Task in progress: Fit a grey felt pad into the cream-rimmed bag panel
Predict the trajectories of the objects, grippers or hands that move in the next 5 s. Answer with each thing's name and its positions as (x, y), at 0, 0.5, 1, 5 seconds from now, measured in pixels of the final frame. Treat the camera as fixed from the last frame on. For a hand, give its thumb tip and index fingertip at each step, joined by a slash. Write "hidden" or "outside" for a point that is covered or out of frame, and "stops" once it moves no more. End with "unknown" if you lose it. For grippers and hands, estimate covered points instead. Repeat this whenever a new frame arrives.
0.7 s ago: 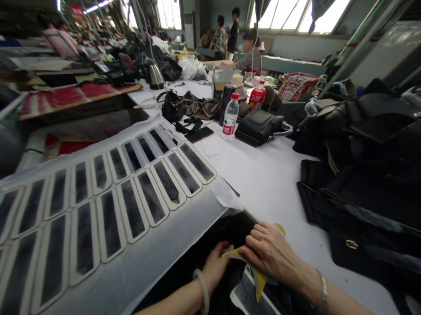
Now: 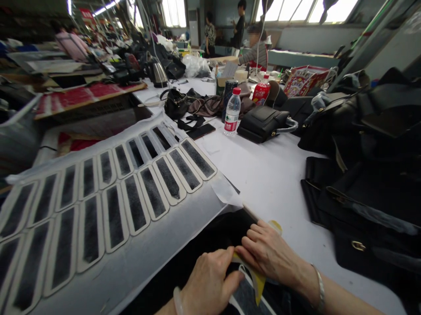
cream-rimmed bag panel with grey felt pad: (249, 297) (249, 301) (244, 310) hidden
thin yellow sheet: (257, 271) (261, 283) (261, 295) hidden
left hand: (240, 274)/(238, 271) (241, 272)/(239, 282) (237, 270)/(247, 272) (207, 131)/(206, 121)
right hand: (238, 248)/(249, 254) (242, 256)/(252, 264) (248, 269)/(255, 283) unknown

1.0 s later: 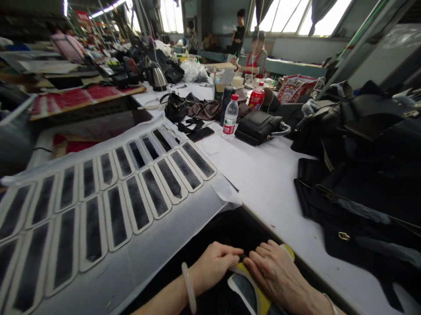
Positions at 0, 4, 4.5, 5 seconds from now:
left hand: (239, 260)/(248, 262) (207, 133)/(206, 125) (207, 134)/(206, 126) unknown

